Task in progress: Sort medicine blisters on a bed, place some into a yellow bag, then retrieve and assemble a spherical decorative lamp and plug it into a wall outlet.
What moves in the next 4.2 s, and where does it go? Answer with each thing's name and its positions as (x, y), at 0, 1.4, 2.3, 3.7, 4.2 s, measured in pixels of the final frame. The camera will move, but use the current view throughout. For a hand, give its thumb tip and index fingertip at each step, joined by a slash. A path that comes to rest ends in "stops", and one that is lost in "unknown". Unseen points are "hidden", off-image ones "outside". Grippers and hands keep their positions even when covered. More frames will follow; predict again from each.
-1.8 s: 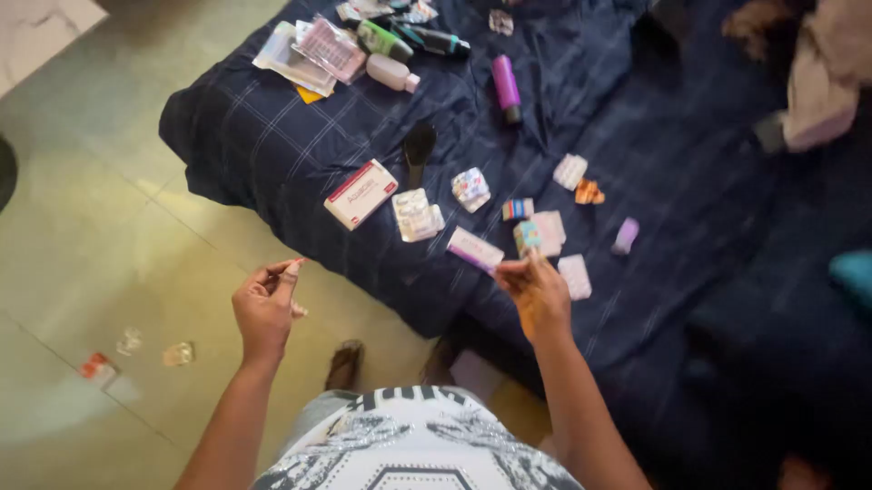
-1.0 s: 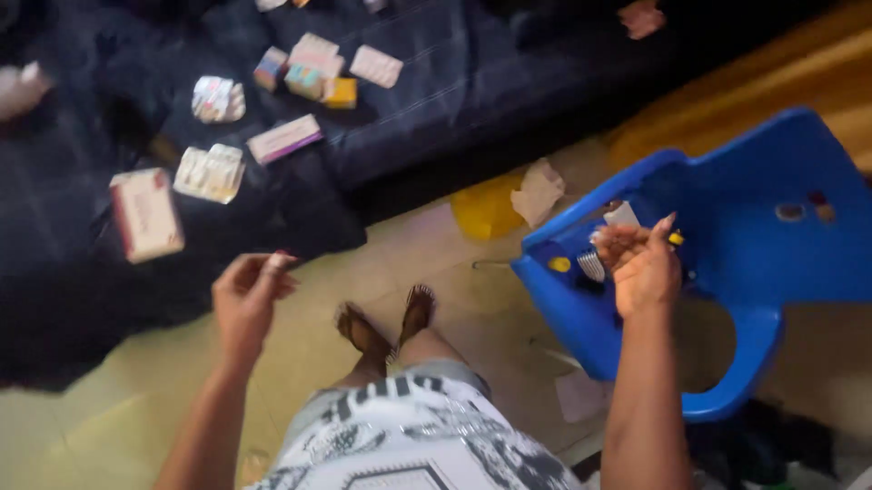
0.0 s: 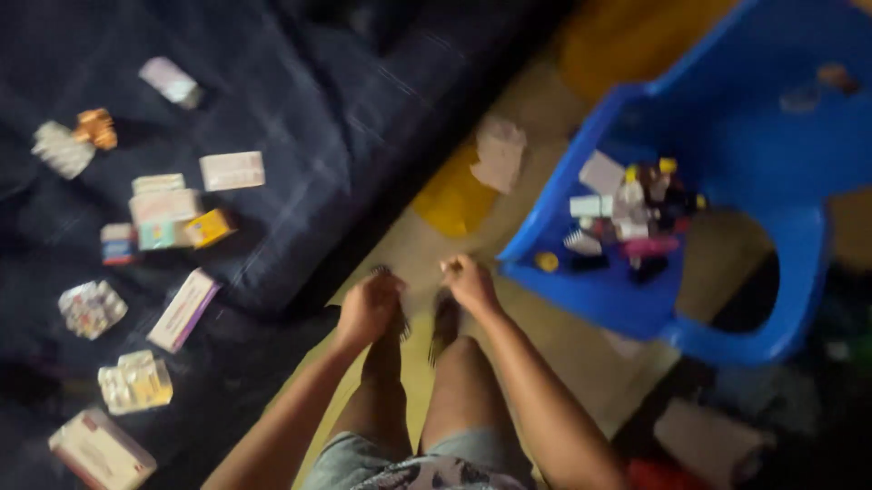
blue plastic chair: (688, 191) (678, 203) (703, 206) stops
yellow plastic bag: (454, 195) (454, 195) (454, 195) (460, 132) (438, 185)
left hand: (391, 295)/(400, 287) (533, 220)/(520, 194) (502, 293)/(489, 277) (442, 198)/(442, 192) (439, 213)/(428, 206)
right hand: (442, 268)/(448, 270) (756, 327)/(775, 326) (645, 247)/(668, 232) (454, 189)/(459, 173) (452, 199)/(459, 188)

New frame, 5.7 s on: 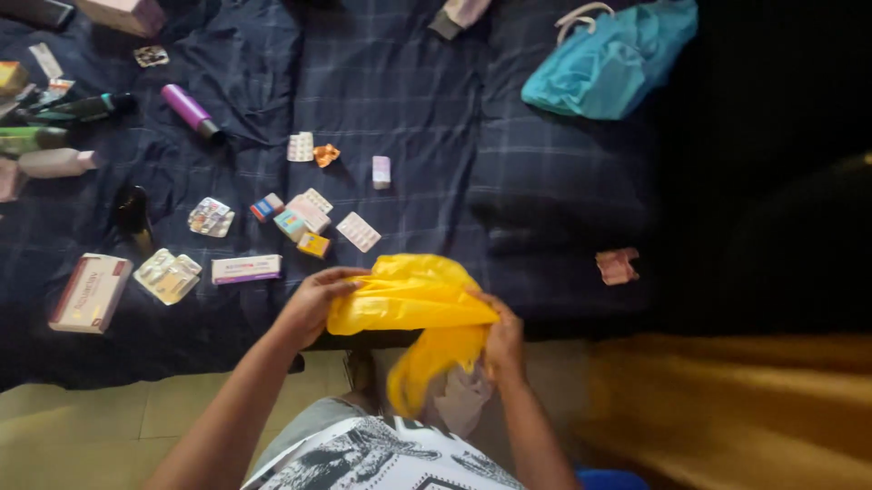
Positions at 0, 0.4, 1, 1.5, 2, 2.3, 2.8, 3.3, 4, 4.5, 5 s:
yellow plastic bag: (413, 306) (374, 250) (318, 232) (358, 233) (412, 160) (424, 152) (440, 153) (457, 155) stops
small yellow medicine box: (313, 245) (313, 245) (313, 245) (313, 245) (313, 245) (313, 245) (313, 245) (313, 245) (346, 207) (449, 154) (443, 179)
left hand: (359, 286)/(369, 274) (340, 244)/(372, 253) (307, 268)/(305, 238) (294, 228)/(291, 219) (266, 253)/(265, 245) (294, 283)/(295, 279) (314, 256)/(316, 253) (290, 270)/(295, 266) (272, 282)/(279, 275) (315, 250)/(321, 247) (326, 247)/(330, 245)
right hand: (489, 326)/(470, 292) (434, 248)/(415, 218) (361, 219)/(356, 215) (405, 203)/(402, 209) (452, 161)/(441, 165) (456, 164)/(448, 164) (461, 181)/(438, 202) (328, 237)/(341, 227) (352, 214)/(353, 205) (444, 166)/(461, 154) (438, 189)/(451, 178)

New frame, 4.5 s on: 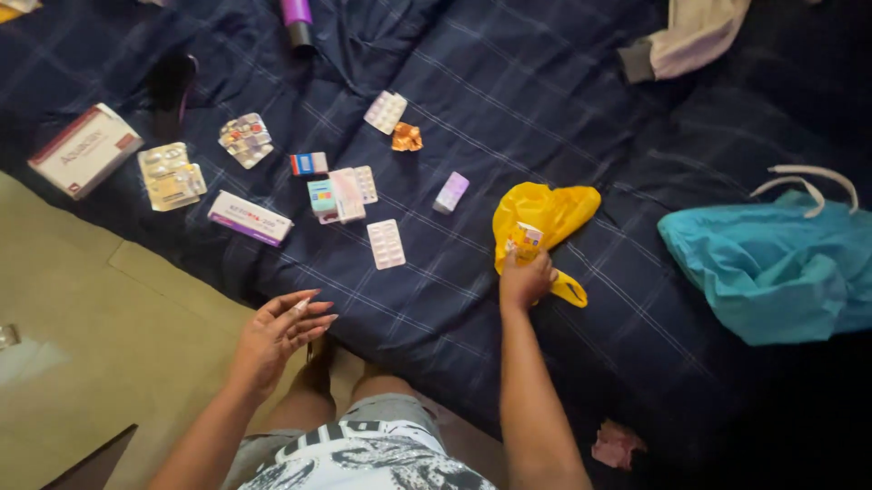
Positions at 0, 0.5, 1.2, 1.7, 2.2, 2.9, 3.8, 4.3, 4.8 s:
small yellow medicine box: (526, 240) (503, 249) (500, 254) (500, 254) (500, 254) hidden hidden hidden hidden
left hand: (299, 303)/(312, 294) (312, 309)/(322, 300) (305, 328)/(320, 326) (183, 402)/(198, 403) (3, 478)/(41, 433) outside outside outside outside
right hand: (511, 249)/(539, 248) (491, 257)/(512, 255) (442, 298)/(453, 313) (400, 296)/(395, 312) (230, 331)/(220, 324) outside outside outside outside

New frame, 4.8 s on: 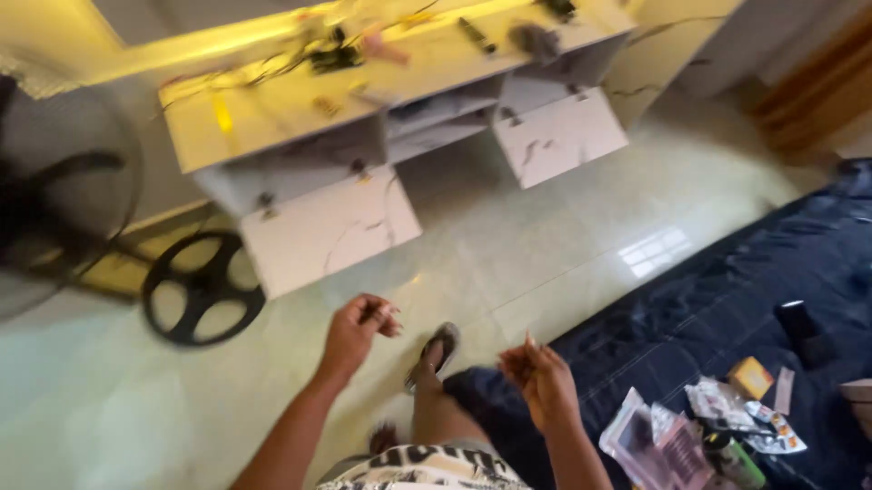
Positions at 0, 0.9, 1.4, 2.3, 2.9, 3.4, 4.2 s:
left hand: (386, 303)/(391, 305) (567, 137)/(560, 147) (668, 79)/(664, 85) (816, 68)/(796, 67) outside outside/(871, 15) (832, 8)/(821, 8)
right hand: (532, 337)/(514, 350) (676, 185)/(661, 188) (756, 137)/(742, 142) outside outside outside (822, 31)/(816, 31)

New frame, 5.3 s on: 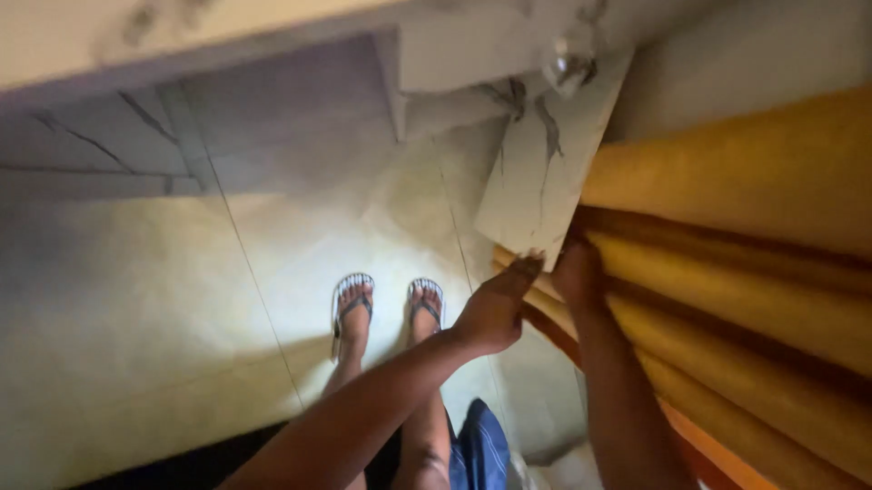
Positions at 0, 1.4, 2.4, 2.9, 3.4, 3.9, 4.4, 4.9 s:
marble-patterned cabinet door: (549, 161) (569, 178) stops
black folded tripod stick: hidden hidden hidden (429, 54) (441, 57) (449, 61) (453, 136) (426, 237)
left hand: (510, 305)/(537, 253) (484, 365)/(483, 337) (422, 232)/(429, 206) (420, 154)/(425, 137) (435, 92)/(421, 76) (425, 105)/(408, 102) (413, 170)/(410, 175) (354, 279)/(342, 264)
right hand: (542, 241)/(548, 225) (558, 355)/(555, 326) (450, 202)/(447, 193) (437, 141)/(432, 129) (430, 121)/(424, 107) (426, 107)/(420, 98) (439, 152)/(439, 143) (411, 220)/(428, 211)

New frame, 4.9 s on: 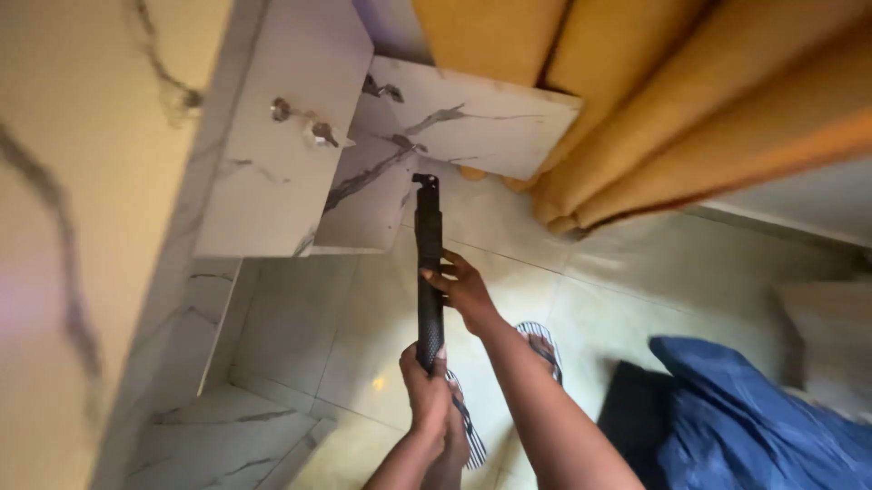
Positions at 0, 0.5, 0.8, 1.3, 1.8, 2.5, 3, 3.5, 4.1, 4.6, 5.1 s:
black folded tripod stick: (429, 272) (571, 477) outside hidden hidden outside outside outside outside stops
left hand: (444, 351)/(429, 352) outside/(445, 480) outside outside outside outside outside outside outside outside outside
right hand: (424, 273)/(436, 254) (536, 465)/(564, 412) outside outside outside outside outside outside outside outside outside

